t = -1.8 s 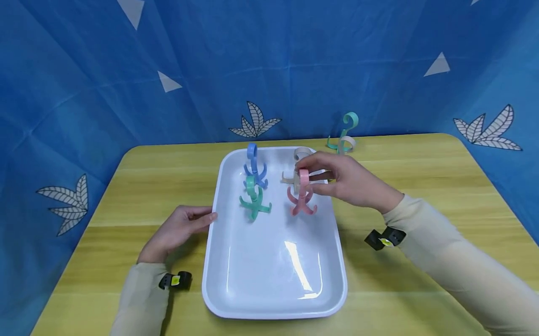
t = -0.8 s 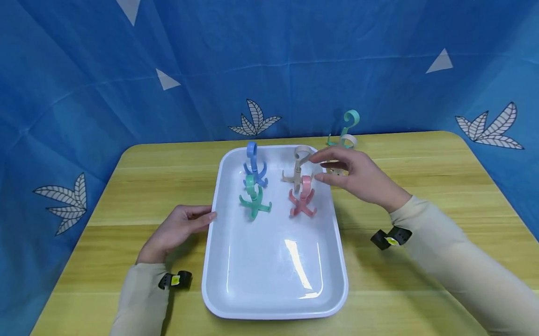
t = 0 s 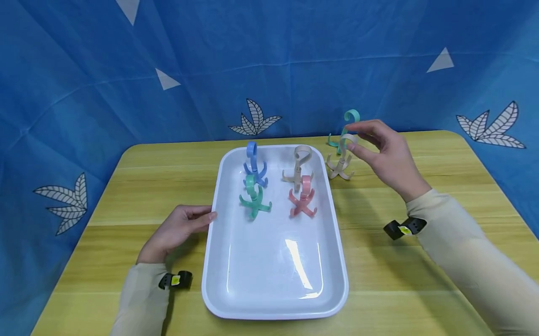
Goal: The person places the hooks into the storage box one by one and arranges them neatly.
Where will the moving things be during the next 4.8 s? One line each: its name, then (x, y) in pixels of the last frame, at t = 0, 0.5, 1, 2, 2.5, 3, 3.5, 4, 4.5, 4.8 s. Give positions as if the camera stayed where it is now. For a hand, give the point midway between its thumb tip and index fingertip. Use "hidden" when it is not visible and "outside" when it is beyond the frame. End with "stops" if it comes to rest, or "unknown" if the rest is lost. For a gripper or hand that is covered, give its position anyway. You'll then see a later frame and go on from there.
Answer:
beige plastic hook: (342, 158) (342, 158) (342, 157) (345, 155) (364, 159) (367, 172) (364, 185) (357, 194) (315, 221) (304, 220)
right hand: (348, 137) (354, 129) (349, 135) (356, 135) (374, 138) (382, 150) (381, 165) (373, 179) (326, 204) (311, 205)

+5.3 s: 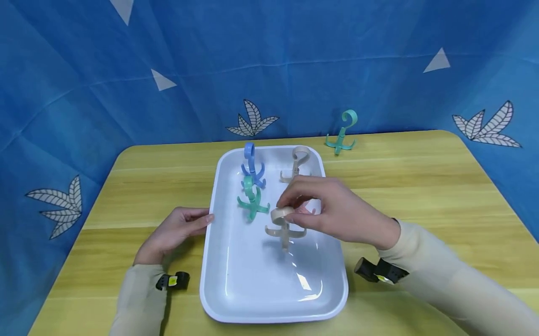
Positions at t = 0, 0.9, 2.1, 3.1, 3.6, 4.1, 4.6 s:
beige plastic hook: (285, 229) (251, 242) stops
right hand: (283, 213) (249, 225) (296, 193) (348, 155) (366, 135) (363, 123) (361, 117)

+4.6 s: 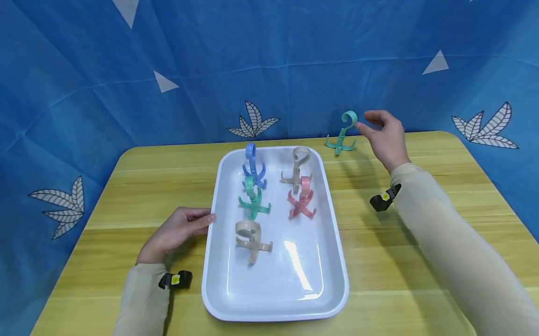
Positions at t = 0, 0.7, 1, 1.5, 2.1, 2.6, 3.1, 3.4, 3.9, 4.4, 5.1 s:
green plastic hook: (343, 133) (342, 133) (344, 135) (349, 138) (357, 139) (361, 143) (364, 148) (366, 150) (364, 160) (357, 177) (350, 190)
right hand: (361, 118) (353, 116) (354, 117) (357, 117) (363, 114) (371, 116) (374, 122) (376, 125) (376, 136) (368, 153) (360, 170)

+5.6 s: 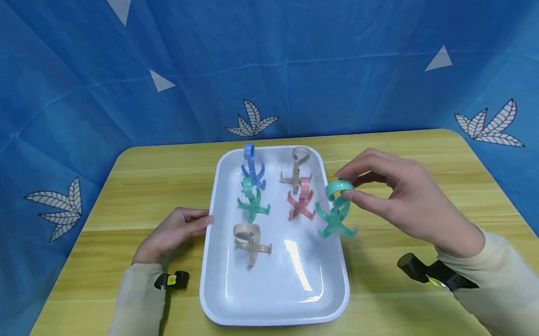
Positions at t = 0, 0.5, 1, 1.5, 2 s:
green plastic hook: (336, 211) (317, 222) (306, 232) stops
right hand: (342, 190) (320, 204) (306, 214) (306, 217) (305, 219)

